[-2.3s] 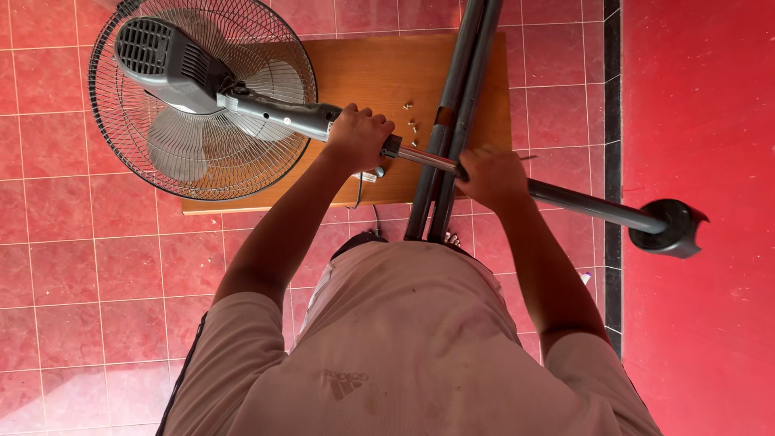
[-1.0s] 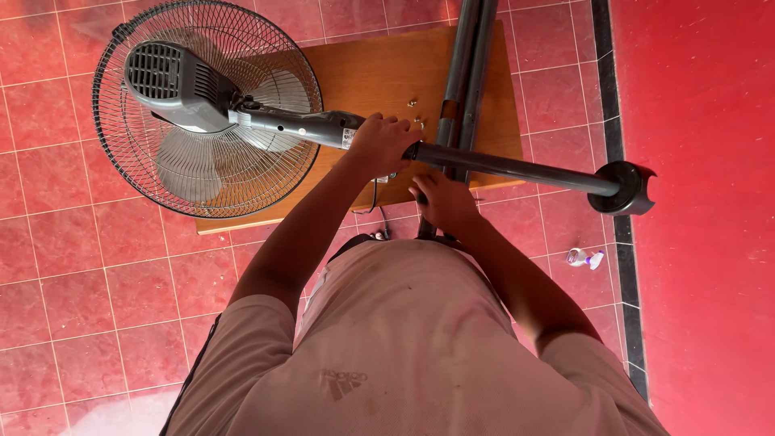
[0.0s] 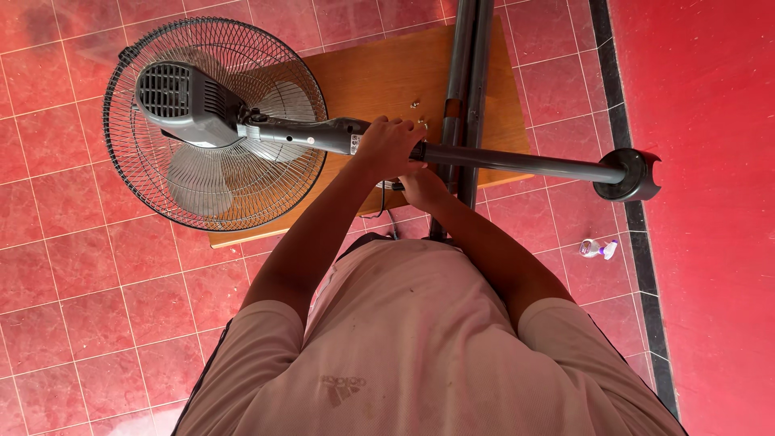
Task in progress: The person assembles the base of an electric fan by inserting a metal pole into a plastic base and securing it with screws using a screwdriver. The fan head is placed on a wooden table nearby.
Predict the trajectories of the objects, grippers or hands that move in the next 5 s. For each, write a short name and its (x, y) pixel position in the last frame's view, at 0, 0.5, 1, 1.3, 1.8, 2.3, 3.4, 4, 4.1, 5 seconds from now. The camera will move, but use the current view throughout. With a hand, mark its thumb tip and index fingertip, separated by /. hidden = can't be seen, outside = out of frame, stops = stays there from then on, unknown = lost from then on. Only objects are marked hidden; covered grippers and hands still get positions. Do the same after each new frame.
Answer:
grey pedestal fan with pole: (281, 131) (283, 129) (283, 126) (280, 129) (292, 127) (299, 127) (305, 127) stops
black-handled screwdriver: (394, 185) (428, 193) (478, 161) (471, 127) (469, 127) (457, 128) (464, 130) (466, 127) (465, 126) (471, 124)
left hand: (424, 169)/(417, 138) (416, 162)/(424, 136) (429, 166)/(423, 141) (423, 171)/(426, 148) (431, 168)/(441, 148) (439, 165)/(442, 147) (446, 165)/(441, 151) stops
right hand: (407, 185)/(396, 173) (423, 198)/(427, 193) (468, 165)/(470, 143) (459, 139)/(461, 134) (461, 145)/(462, 135) (450, 145)/(455, 140) (452, 151)/(456, 140) (457, 151)/(461, 145) (454, 151)/(460, 145) (462, 146)/(454, 139)

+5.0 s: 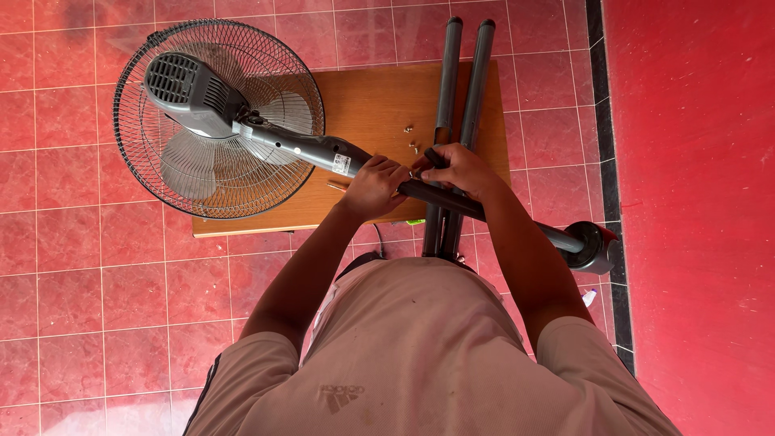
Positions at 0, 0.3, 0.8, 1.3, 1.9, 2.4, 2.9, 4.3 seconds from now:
left hand: (407, 193)/(403, 181) (405, 194)/(404, 180) (407, 194)/(404, 182) (406, 195)/(403, 184) (403, 197)/(403, 183) (407, 196)/(409, 179) (407, 196)/(405, 183) (405, 196)/(415, 165)

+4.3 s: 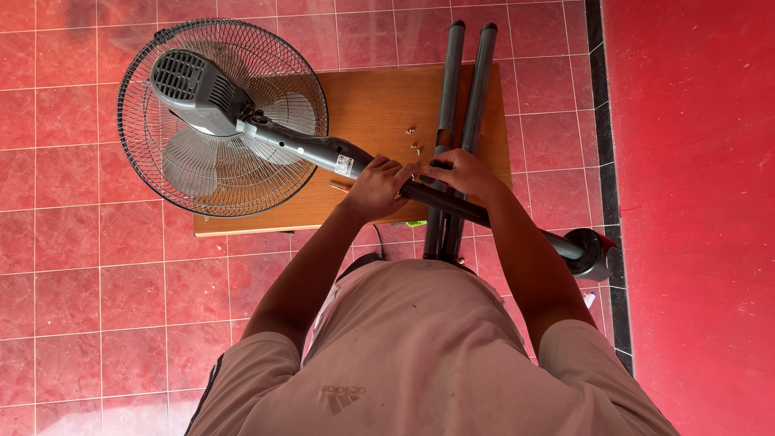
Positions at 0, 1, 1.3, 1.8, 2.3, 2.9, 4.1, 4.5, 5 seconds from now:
black-handled screwdriver: (441, 163) (448, 163) (445, 157) (432, 174) (433, 174) (428, 168) (429, 168) (424, 174) (421, 180)
left hand: (408, 198)/(418, 167) (408, 197)/(416, 171) (408, 199)/(419, 171) (409, 201)/(416, 172) (410, 202)/(422, 166) (409, 201)/(417, 146) (408, 198)/(410, 157) (408, 199)/(409, 161) (410, 199)/(410, 164)
right hand: (423, 171)/(430, 178) (430, 165)/(441, 180) (435, 160)/(436, 172) (421, 184)/(422, 179) (419, 182)/(420, 175) (426, 179)/(429, 165) (410, 180)/(415, 183) (411, 181)/(412, 181) (418, 183)/(417, 184)

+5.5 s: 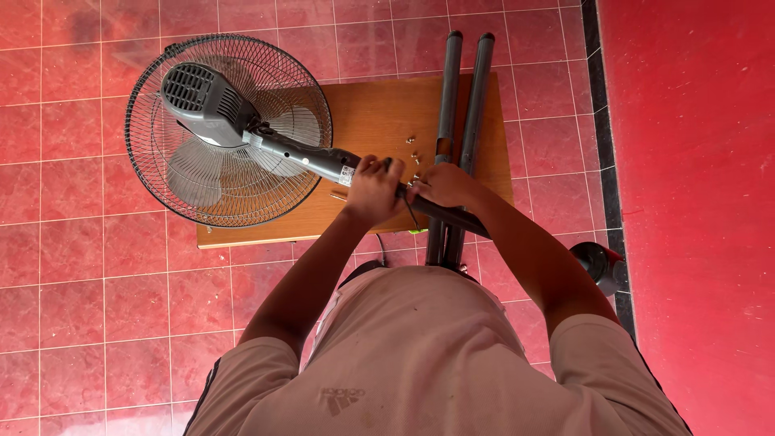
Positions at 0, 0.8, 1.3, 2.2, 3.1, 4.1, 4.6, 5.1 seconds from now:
left hand: (416, 188)/(399, 171) (403, 181)/(389, 176) (403, 187)/(389, 179) (403, 187)/(390, 182) (411, 178)/(397, 169) (403, 179)/(396, 152) (404, 181)/(398, 171) (402, 184)/(391, 187)
right hand: (415, 188)/(415, 199) (407, 192)/(420, 199) (407, 199)/(421, 208) (407, 199)/(417, 207) (399, 208)/(394, 194) (418, 202)/(421, 206) (416, 201)/(424, 209) (416, 205)/(426, 213)

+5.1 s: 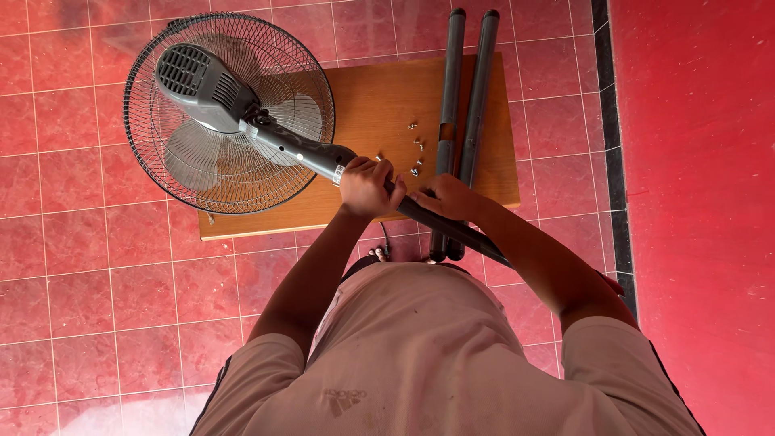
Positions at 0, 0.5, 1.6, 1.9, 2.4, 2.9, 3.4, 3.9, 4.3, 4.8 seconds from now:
grey pedestal fan with pole: (282, 140) (283, 141) (284, 139) (285, 140) (285, 141) (285, 143) (280, 140) (264, 157) (261, 144) (253, 156)
black-handled screwdriver: (390, 187) (390, 189) (391, 190) (390, 189) (390, 186) (390, 186) (505, 217) hidden hidden hidden
left hand: (398, 176)/(387, 180) (398, 179)/(386, 185) (400, 178)/(386, 184) (399, 178)/(386, 185) (396, 175)/(386, 181) (398, 173)/(388, 180) (398, 161)/(387, 168) (366, 189)/(367, 163) (371, 181)/(369, 152) (366, 189)/(364, 156)
right hand: (413, 197)/(424, 205) (415, 204)/(428, 207) (416, 203)/(429, 207) (411, 196)/(419, 204) (412, 190)/(422, 199) (411, 190)/(424, 197) (435, 220)/(446, 204) (435, 216)/(441, 197) (385, 260)/(386, 253) (366, 186)/(372, 177)

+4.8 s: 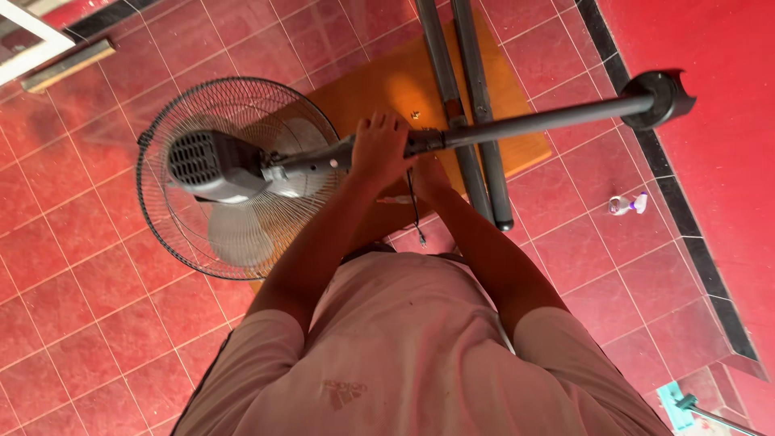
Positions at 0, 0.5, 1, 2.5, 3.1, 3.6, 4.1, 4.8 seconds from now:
left hand: (413, 158)/(401, 126) (411, 162)/(399, 139) (406, 170)/(403, 145) (409, 172)/(401, 149) stops
right hand: (407, 164)/(408, 152) (396, 154)/(394, 145) (430, 169)/(436, 162) (423, 160)/(433, 163) (421, 159)/(435, 167) (421, 158)/(432, 160) (426, 173)/(423, 165) (426, 173)/(424, 162)

